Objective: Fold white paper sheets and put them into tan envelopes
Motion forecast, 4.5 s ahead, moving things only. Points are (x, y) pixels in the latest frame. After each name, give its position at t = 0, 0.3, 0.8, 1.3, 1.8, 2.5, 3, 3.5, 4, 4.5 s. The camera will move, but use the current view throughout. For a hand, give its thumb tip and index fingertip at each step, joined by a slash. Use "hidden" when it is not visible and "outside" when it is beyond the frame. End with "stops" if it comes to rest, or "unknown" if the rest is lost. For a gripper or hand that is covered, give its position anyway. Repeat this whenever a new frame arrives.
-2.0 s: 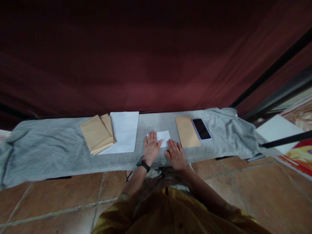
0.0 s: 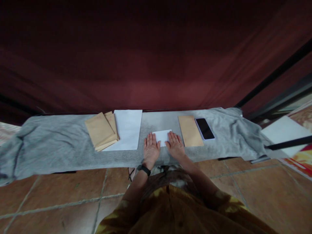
left hand: (159, 142)/(154, 134) (156, 143)/(151, 135) (165, 152)/(163, 142) (163, 154)/(163, 143) (165, 153)/(164, 142) (165, 152)/(160, 141) (159, 149)/(153, 140) (169, 142)/(166, 134) (158, 137)/(157, 131) (156, 138)/(155, 140)
right hand: (167, 142)/(169, 133) (168, 142)/(169, 133) (168, 143)/(169, 134) (165, 153)/(163, 144) (166, 153)/(166, 143) (168, 153)/(170, 142) (170, 153)/(172, 141) (170, 152)/(172, 142) (170, 152)/(172, 141) (165, 154)/(166, 142)

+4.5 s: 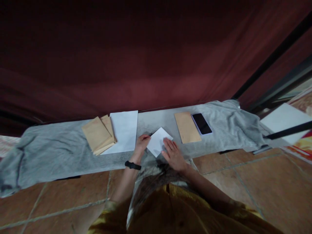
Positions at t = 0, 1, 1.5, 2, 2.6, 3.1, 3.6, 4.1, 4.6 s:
left hand: (152, 138)/(151, 139) (151, 142)/(148, 136) (158, 143)/(157, 136) (163, 142)/(159, 134) (159, 142)/(156, 134) (157, 142)/(151, 134) (155, 143)/(149, 135) (171, 142)/(169, 136) (171, 140)/(170, 133)
right hand: (162, 152)/(163, 141) (171, 138)/(170, 130) (169, 140)/(168, 134) (170, 140)/(169, 134) (162, 142)/(163, 134) (165, 143)/(166, 134) (168, 149)/(167, 139) (169, 150)/(167, 142) (170, 150)/(168, 143)

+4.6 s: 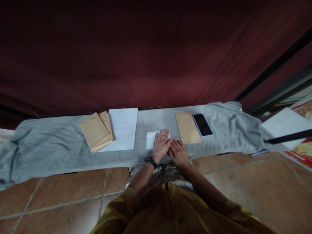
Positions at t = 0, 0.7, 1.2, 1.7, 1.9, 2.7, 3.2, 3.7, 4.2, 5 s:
left hand: (171, 140)/(170, 133) (160, 140)/(154, 131) (155, 143)/(148, 134) (154, 143)/(148, 135) (153, 144)/(148, 135) (166, 147)/(161, 136) (166, 147)/(162, 136) (166, 147)/(162, 136) (166, 147)/(162, 136) (151, 136)/(153, 135)
right hand: (170, 150)/(168, 143) (170, 150)/(167, 143) (170, 150)/(167, 143) (161, 143)/(161, 135) (160, 141)/(161, 133) (165, 144)/(164, 134) (168, 147)/(168, 137) (167, 153)/(167, 142) stops

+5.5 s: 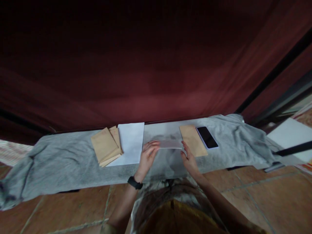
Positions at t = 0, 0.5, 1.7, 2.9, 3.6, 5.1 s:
folded white paper sheet: (169, 144) (165, 156) (166, 157) (166, 157) (162, 155) (164, 157)
left hand: (158, 151)/(159, 151) (159, 167)/(165, 161) (173, 166)/(172, 155) (161, 168)/(163, 160) (152, 150)/(152, 150) (171, 163)/(169, 152)
right hand: (182, 153)/(183, 143) (171, 161)/(168, 153) (175, 159)/(174, 149) (175, 166)/(174, 155) (175, 153)/(174, 155) (172, 158)/(168, 150)

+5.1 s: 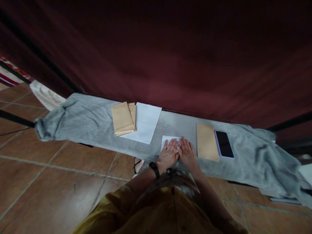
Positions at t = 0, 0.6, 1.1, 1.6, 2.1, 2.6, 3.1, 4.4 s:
left hand: (178, 154)/(179, 143) (179, 153)/(180, 143) (173, 146)/(173, 136) (171, 146)/(168, 136) (177, 149)/(177, 139) (177, 148)/(177, 138) (175, 151)/(175, 140) (167, 141)/(169, 136)
right hand: (180, 150)/(179, 141) (181, 150)/(182, 141) (181, 150)/(182, 140) (179, 156)/(182, 146) (182, 158)/(183, 148) (182, 158)/(183, 148) (178, 152)/(178, 142) (180, 152)/(183, 143)

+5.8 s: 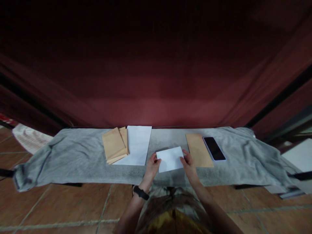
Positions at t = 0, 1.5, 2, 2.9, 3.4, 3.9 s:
tan envelope: (114, 143) (109, 152) (152, 160) (160, 164) (160, 164) (160, 167)
left hand: (162, 160)/(160, 154) (114, 160)/(111, 160) (159, 173)/(160, 175) (169, 177)/(168, 154) (170, 177)/(169, 154) (171, 180)/(172, 157)
right hand: (180, 157)/(181, 151) (181, 161)/(179, 154) (164, 168)/(161, 166) (179, 165)/(174, 163) (182, 162)/(179, 162) (175, 164)/(172, 163)

